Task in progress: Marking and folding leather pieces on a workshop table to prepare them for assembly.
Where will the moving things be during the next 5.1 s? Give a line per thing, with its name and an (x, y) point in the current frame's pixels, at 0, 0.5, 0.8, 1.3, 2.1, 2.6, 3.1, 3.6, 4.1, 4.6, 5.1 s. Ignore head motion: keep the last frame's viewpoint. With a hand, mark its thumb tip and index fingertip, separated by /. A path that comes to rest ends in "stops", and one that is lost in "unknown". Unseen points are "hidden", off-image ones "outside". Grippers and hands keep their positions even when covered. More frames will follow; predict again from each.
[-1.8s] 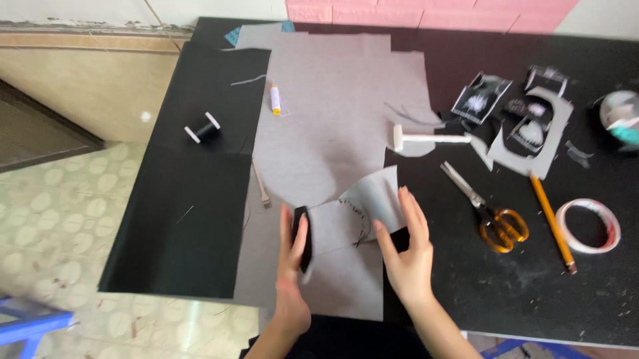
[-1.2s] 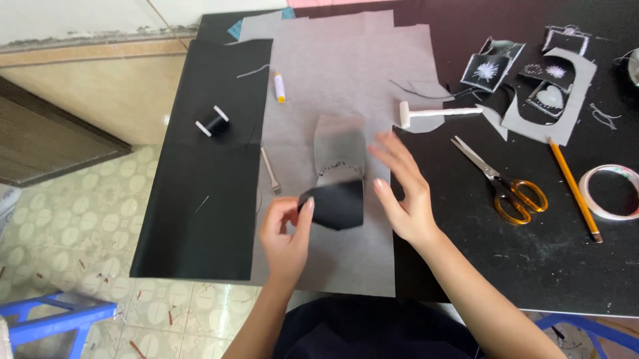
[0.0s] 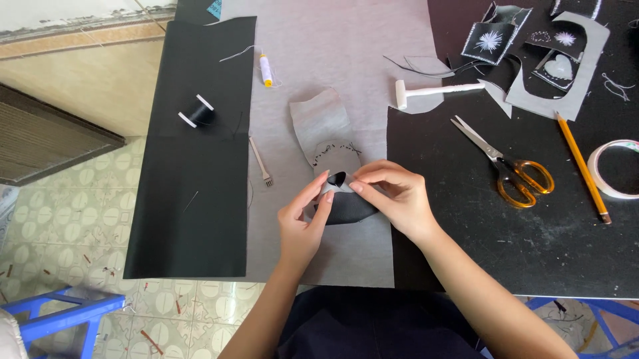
stitched grey and black leather piece: (334, 167) (336, 165) (337, 166) (338, 166) (349, 172) (362, 214) (358, 220) stops
left hand: (331, 194)/(324, 173) (331, 194)/(323, 170) (337, 197)/(330, 175) (343, 198)/(337, 184) (314, 132)/(278, 108) (333, 181)/(324, 140) (328, 174)/(315, 145) (334, 177)/(330, 158) (343, 182)/(344, 171) (337, 181)/(341, 175) (340, 182)/(342, 177)
right hand: (353, 186)/(351, 183) (353, 185)/(352, 170) (346, 187)/(345, 170) (346, 188)/(346, 173) (439, 188)/(359, 200) (373, 167)/(396, 121) (370, 169)/(383, 132) (372, 169)/(384, 140) (356, 180)/(358, 153) (359, 177)/(359, 165) (361, 176)/(357, 173)

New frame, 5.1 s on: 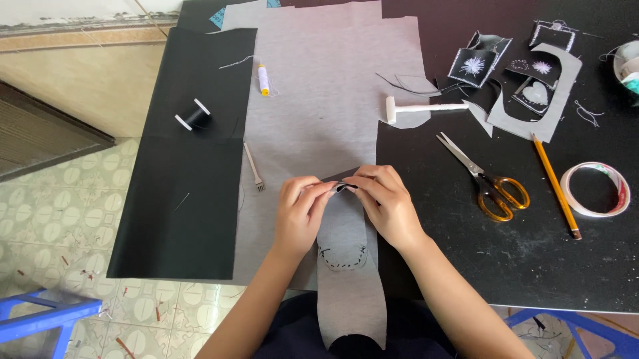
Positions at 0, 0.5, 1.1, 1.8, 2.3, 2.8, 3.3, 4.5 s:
stitched grey and black leather piece: (342, 229) (342, 230) (350, 240) (347, 235) (348, 230) (357, 210) (352, 217) (342, 205)
left hand: (329, 189)/(332, 185) (305, 175)/(304, 173) (323, 186)/(323, 181) (321, 190)/(328, 186) (308, 183)/(305, 189) (289, 181)/(284, 187) (317, 260)/(304, 253) (335, 140)/(312, 116)
right hand: (350, 184)/(346, 181) (363, 179)/(363, 162) (349, 193)/(350, 177) (353, 190)/(345, 189) (384, 199)/(380, 178) (446, 275)/(461, 227) (424, 166)/(427, 134) (370, 140)/(387, 112)

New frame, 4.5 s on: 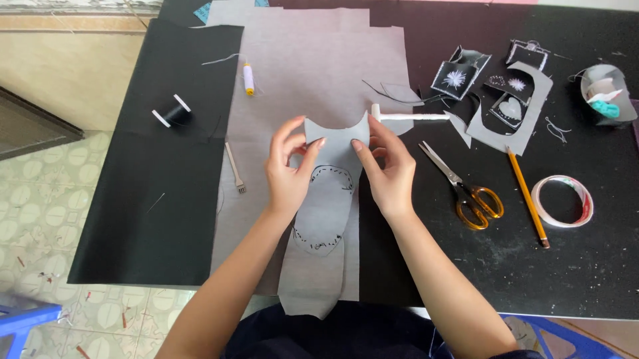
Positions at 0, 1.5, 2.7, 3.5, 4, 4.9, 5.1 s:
stitched grey and black leather piece: (324, 208) (319, 211) (322, 203) (323, 201) (322, 202) (302, 144) (297, 141)
left hand: (320, 143)/(297, 118) (321, 147)/(320, 138) (325, 151)/(325, 149) (323, 151)/(325, 159) (324, 151)/(330, 151) (216, 125)/(220, 131) (208, 124)/(213, 131)
right hand: (355, 144)/(372, 118) (341, 151)/(343, 138) (344, 150)/(341, 146) (342, 152)/(338, 150) (344, 152)/(340, 150) (359, 173)/(368, 130) (370, 183)/(375, 131)

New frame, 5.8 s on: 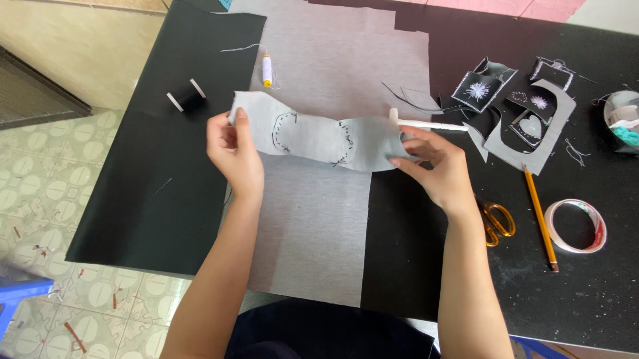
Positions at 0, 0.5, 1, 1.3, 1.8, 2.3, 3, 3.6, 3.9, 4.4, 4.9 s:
stitched grey and black leather piece: (313, 139) (363, 148) (349, 147) (350, 147) (347, 146) (357, 143) (359, 147) (356, 150) (355, 148) (353, 149) (342, 151)
left hand: (239, 114)/(242, 119) (344, 165)/(346, 165) (337, 152)/(338, 154) (338, 150)/(339, 151) (345, 153)/(345, 147) (362, 168)/(374, 151) (367, 177)/(373, 186) (362, 164)/(361, 158) (360, 162)/(348, 153) (361, 166)/(351, 162) (319, 136)/(315, 138)
right hand: (390, 166)/(401, 127) (411, 140)/(434, 108) (363, 156)/(373, 143) (350, 166)/(359, 153) (386, 146)/(364, 134) (385, 141)/(383, 138) (365, 148)/(369, 141) (360, 155)/(363, 145) (357, 154)/(360, 146) (359, 157)/(362, 146) (376, 147)/(373, 137)

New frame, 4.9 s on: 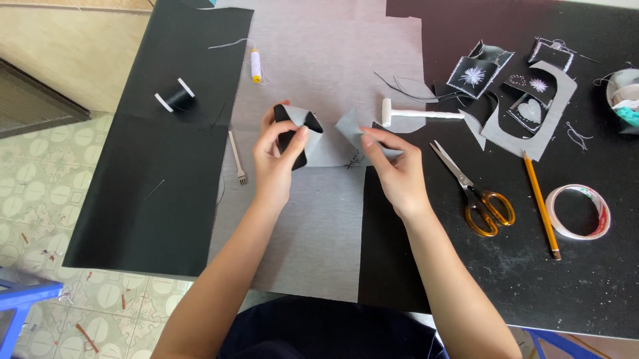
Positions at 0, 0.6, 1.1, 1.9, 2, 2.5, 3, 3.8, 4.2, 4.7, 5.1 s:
stitched grey and black leather piece: (329, 144) (338, 144) (339, 158) (342, 158) (341, 158) (342, 159) (343, 156) (338, 147) (349, 156) (336, 155) (339, 159)
left hand: (305, 130)/(301, 131) (310, 133)/(301, 133) (336, 151)/(329, 149) (332, 148)/(325, 147) (332, 149)/(326, 147) (332, 149)/(327, 146) (317, 138)/(311, 137) (299, 125)/(295, 124) (328, 143)/(322, 140) (329, 142)/(324, 142) (333, 148)/(329, 146)
right hand: (364, 138)/(360, 128) (389, 138)/(389, 109) (372, 144)/(352, 136) (362, 138)/(366, 136) (362, 139)/(371, 128) (350, 156)/(361, 124) (383, 134)/(381, 118) (357, 161)/(384, 107) (379, 135)/(373, 127) (357, 157)/(336, 143) (336, 169)/(339, 133)

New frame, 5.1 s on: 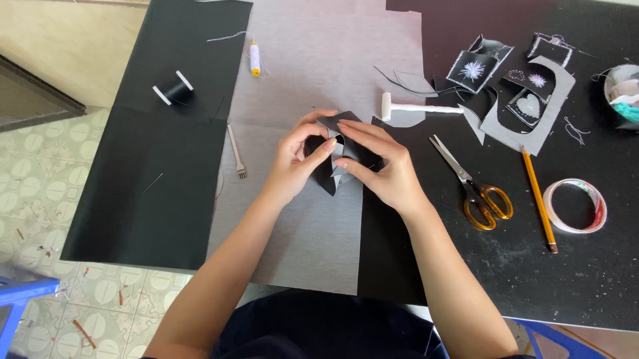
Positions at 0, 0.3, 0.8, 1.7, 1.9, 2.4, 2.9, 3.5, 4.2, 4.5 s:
stitched grey and black leather piece: (339, 153) (342, 157) (340, 140) (343, 144) (349, 143) (334, 147) (343, 144) (344, 145) (353, 149) (349, 154)
left hand: (334, 142)/(330, 140) (336, 142)/(333, 138) (272, 106)/(276, 104) (305, 92)/(306, 94) (316, 80)/(318, 80) (305, 90)/(304, 95) (278, 80)/(278, 79) (319, 104)/(316, 93) (337, 100)/(334, 93) (324, 113)/(324, 109)
right hand: (337, 163)/(340, 126) (341, 155)/(339, 134) (419, 114)/(426, 102) (392, 124)/(388, 102) (397, 123)/(389, 103) (366, 148)/(376, 113) (366, 142)/(381, 102) (399, 118)/(384, 114) (399, 124)/(418, 91) (378, 129)/(390, 102)

